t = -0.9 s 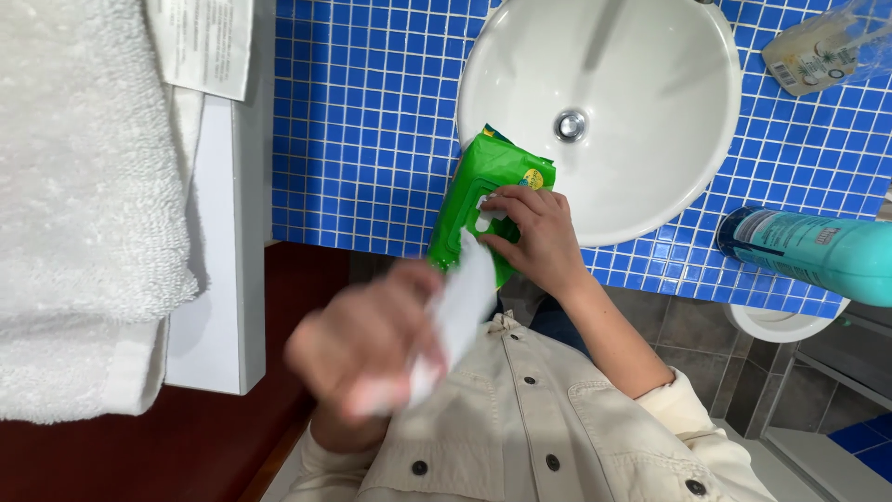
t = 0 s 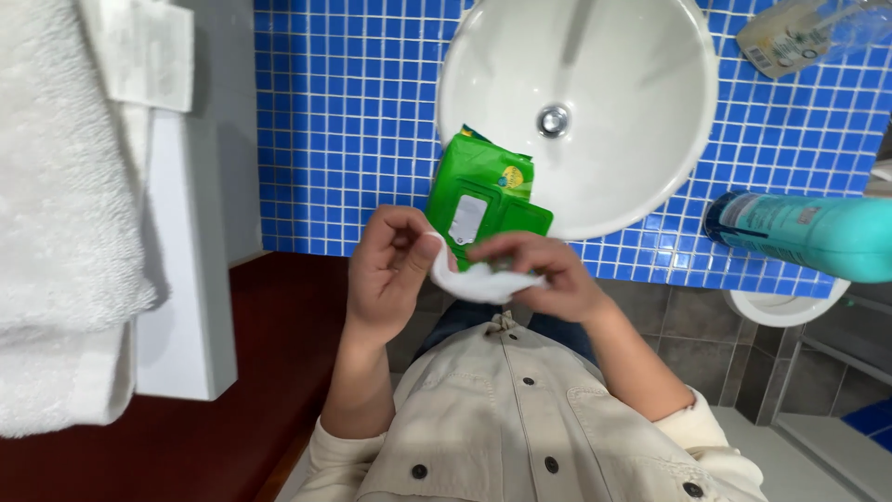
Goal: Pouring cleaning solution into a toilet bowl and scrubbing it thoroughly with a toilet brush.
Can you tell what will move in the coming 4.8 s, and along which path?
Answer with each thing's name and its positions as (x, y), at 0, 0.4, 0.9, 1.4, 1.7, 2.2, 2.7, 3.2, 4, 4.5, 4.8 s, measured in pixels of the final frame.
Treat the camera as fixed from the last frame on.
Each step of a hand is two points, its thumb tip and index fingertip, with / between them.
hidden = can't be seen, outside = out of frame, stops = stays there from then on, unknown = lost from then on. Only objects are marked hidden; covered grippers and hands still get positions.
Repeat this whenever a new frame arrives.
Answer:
white wet wipe: (481, 282) (620, 302) (726, 270) (775, 240) outside outside outside (864, 328) (805, 291) (808, 310) (792, 331)
teal cleaner bottle with yellow cap: (815, 234) (815, 234) (776, 229) (813, 256) outside outside outside (883, 380) (822, 334) (780, 321) (785, 326)
left hand: (436, 237)/(436, 237) (627, 242)/(625, 239) (722, 223)/(717, 227) (762, 196)/(758, 198) outside outside outside (870, 324)/(849, 330) (805, 297)/(800, 284) (813, 314)/(803, 300) (792, 331)/(789, 329)
right hand: (508, 293)/(508, 292) (620, 300)/(617, 285) (764, 275)/(864, 236) (799, 274)/outside (875, 335)/outside outside outside (856, 368)/outside (802, 324)/(837, 334) (763, 319)/(791, 322) (770, 323)/(799, 327)

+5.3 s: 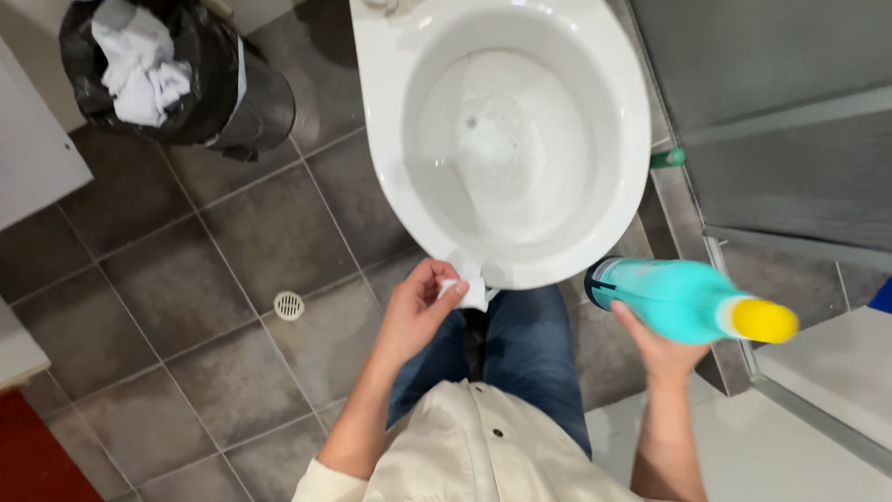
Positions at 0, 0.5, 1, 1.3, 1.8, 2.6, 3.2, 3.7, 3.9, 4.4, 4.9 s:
white wet wipe: (468, 286) (369, 278) (307, 291) (311, 276) (323, 264) (317, 277) (323, 272) (344, 280) (354, 277) (324, 288) (342, 259)
teal cleaner bottle with yellow cap: (676, 300) (424, 365) (361, 275) (370, 268) (328, 259) (328, 259) (328, 259) (328, 259) (328, 259) (328, 259) (346, 266)
left hand: (462, 288)/(456, 282) (379, 295)/(367, 293) (313, 299)/(306, 307) (326, 282)/(312, 299) (333, 278)/(320, 288) (332, 287)/(308, 289) (337, 290)/(324, 277) (316, 292)/(316, 296) (320, 293)/(314, 296) (309, 289)/(314, 295) (361, 299)/(361, 277)
right hand: (621, 314)/(681, 293) (429, 380)/(433, 314) (363, 296)/(377, 250) (373, 291)/(388, 245) (343, 295)/(343, 261) (329, 286)/(328, 270) (342, 288)/(341, 274) (376, 257)/(375, 257) (387, 251)/(385, 250) (392, 268)/(383, 252) (371, 294)/(373, 274)

